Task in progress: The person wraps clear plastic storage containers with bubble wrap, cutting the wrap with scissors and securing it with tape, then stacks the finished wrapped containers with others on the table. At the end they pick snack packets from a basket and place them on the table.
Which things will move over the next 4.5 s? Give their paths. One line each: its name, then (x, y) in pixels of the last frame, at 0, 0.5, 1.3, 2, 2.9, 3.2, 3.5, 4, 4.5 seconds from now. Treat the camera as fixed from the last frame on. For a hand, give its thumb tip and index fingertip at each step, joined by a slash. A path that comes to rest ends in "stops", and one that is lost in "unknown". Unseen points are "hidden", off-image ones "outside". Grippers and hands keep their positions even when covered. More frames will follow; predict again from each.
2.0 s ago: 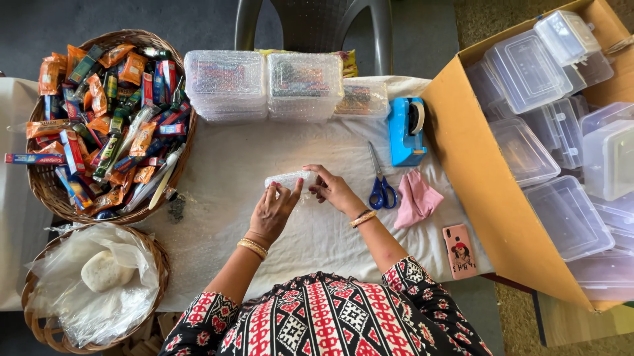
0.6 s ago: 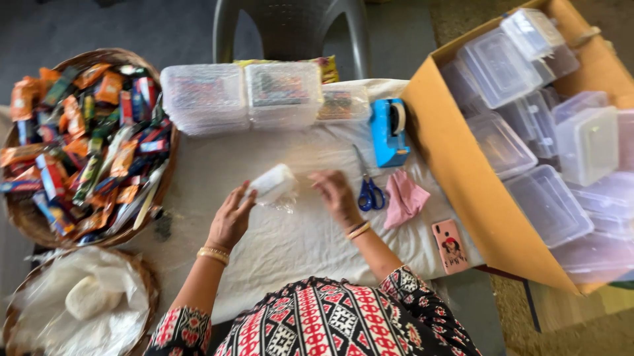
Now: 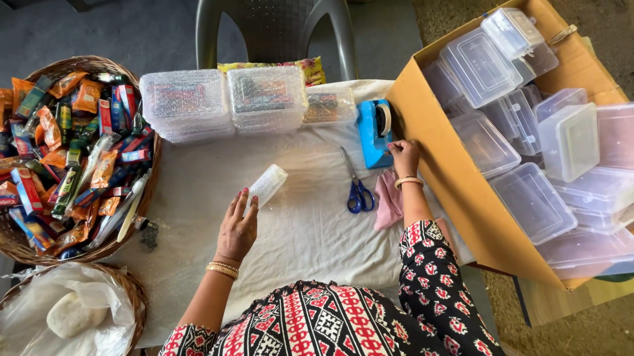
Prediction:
left hand: (254, 212)/(255, 197) (255, 211)/(255, 197) (257, 209)/(257, 196) (258, 208)/(254, 202) (262, 207)/(255, 195) (263, 203)/(257, 195) (262, 203)/(261, 187) (267, 197)/(250, 171) (248, 213)/(244, 201)
right hand: (389, 144)/(392, 145) (393, 152)/(396, 151) (287, 191)/(290, 191) (258, 197)/(264, 193) (265, 199)/(264, 188) (267, 199)/(261, 186) (268, 197)/(260, 184) (295, 206)/(294, 201) (294, 201)/(292, 188)

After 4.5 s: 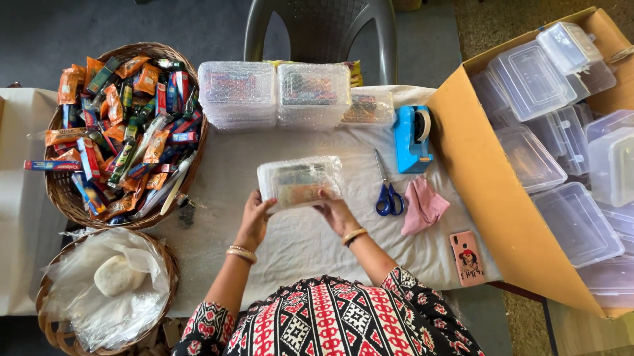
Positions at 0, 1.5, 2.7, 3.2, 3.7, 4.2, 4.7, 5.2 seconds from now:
left hand: (275, 199)/(272, 188) (300, 186)/(287, 177) (295, 182)/(282, 174) (294, 181)/(282, 174) (294, 181)/(282, 175) (295, 181)/(282, 175) (295, 192)/(273, 177) (285, 185)/(281, 185)
right hand: (322, 193)/(319, 181) (314, 179)/(321, 169) (310, 179)/(315, 169) (306, 182)/(314, 170) (311, 178)/(316, 169) (311, 181)/(311, 169) (300, 184)/(306, 157) (299, 186)/(303, 164)

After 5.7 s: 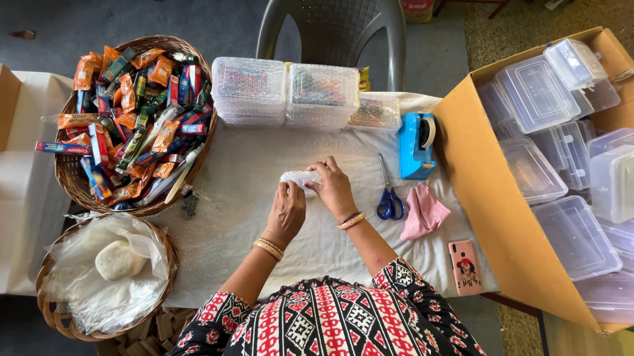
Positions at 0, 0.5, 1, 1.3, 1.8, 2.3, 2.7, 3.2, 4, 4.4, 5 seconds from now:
bubble-wrapped clear plastic container: (301, 181) (303, 181) (304, 185) (306, 187) (305, 187) (304, 187) (303, 187) (304, 189) (302, 189) (302, 190) (306, 193)
left hand: (297, 199)/(296, 190) (301, 192)/(297, 187) (290, 181)/(291, 170) (292, 186)/(294, 182) (302, 204)/(294, 182) (289, 203)/(295, 189) (289, 201)/(299, 184) (291, 203)/(303, 184) (295, 210)/(304, 187) (301, 212)/(306, 189) (301, 198)/(312, 183)
right hand: (305, 185)/(310, 169) (305, 184)/(310, 170) (311, 181)/(314, 172) (317, 179)/(317, 176) (319, 187)/(316, 180) (318, 197)/(312, 185) (323, 194)/(315, 183) (322, 186)/(316, 180) (323, 189)/(315, 185) (319, 187)/(318, 181) (321, 192)/(320, 181)

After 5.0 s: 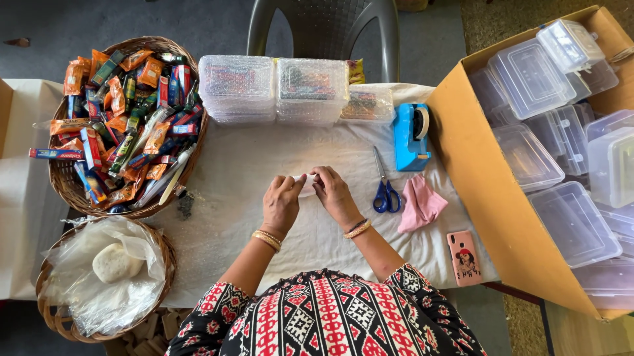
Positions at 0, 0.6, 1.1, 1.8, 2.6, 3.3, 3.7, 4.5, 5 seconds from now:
right hand: (314, 184)/(313, 173) (313, 183)/(313, 177) (323, 188)/(318, 178) (317, 179)/(317, 176) (347, 168)/(348, 161) (427, 155)/(429, 151) (426, 150)/(429, 150) (431, 148)/(433, 147) (425, 165)/(427, 166)

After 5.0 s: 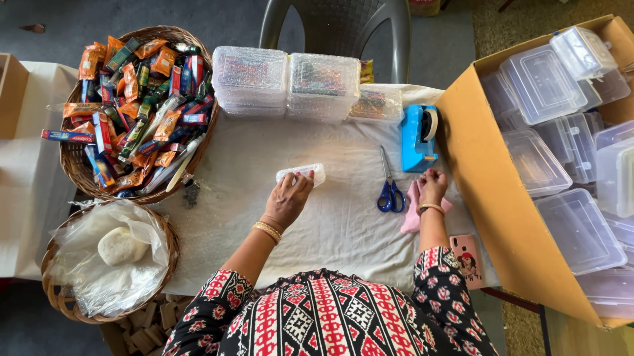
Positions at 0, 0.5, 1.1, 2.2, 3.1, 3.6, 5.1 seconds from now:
left hand: (302, 189)/(311, 172) (303, 189)/(312, 172) (303, 191)/(308, 178) (306, 189)/(310, 164) (283, 186)/(286, 180) (285, 196)/(286, 181) (284, 193)/(284, 182)
right hand: (429, 168)/(431, 169) (369, 173)/(368, 175) (316, 174)/(323, 174) (320, 177)/(328, 166) (297, 182)/(295, 175) (293, 187)/(293, 182) (431, 152)/(431, 152)

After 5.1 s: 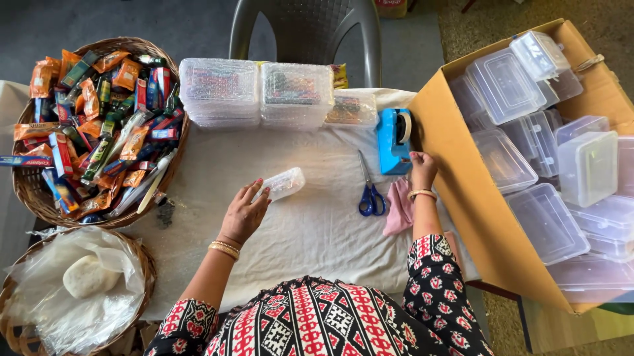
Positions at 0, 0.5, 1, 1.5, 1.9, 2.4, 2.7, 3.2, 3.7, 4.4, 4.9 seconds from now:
bubble-wrapped clear plastic container: (281, 185) (282, 185) (284, 185) (283, 183) (284, 183) (282, 184) (281, 186) (280, 183) (278, 185) (278, 188) (295, 192)
left hand: (269, 201)/(269, 190) (270, 201)/(269, 190) (273, 201)/(271, 189) (272, 201)/(269, 189) (272, 203)/(268, 190) (272, 205)/(271, 188) (273, 205)/(272, 190) (270, 202)/(271, 188) (270, 202)/(268, 189) (275, 203)/(264, 180) (306, 224)/(316, 209)
right hand: (412, 152)/(412, 152) (411, 166)/(416, 166) (351, 171)/(353, 170) (272, 186)/(277, 184) (270, 187)/(275, 180) (273, 188)/(281, 173) (278, 191)/(281, 177) (276, 187)/(279, 173) (274, 189)/(280, 179) (283, 192)/(284, 173) (329, 201)/(322, 200)

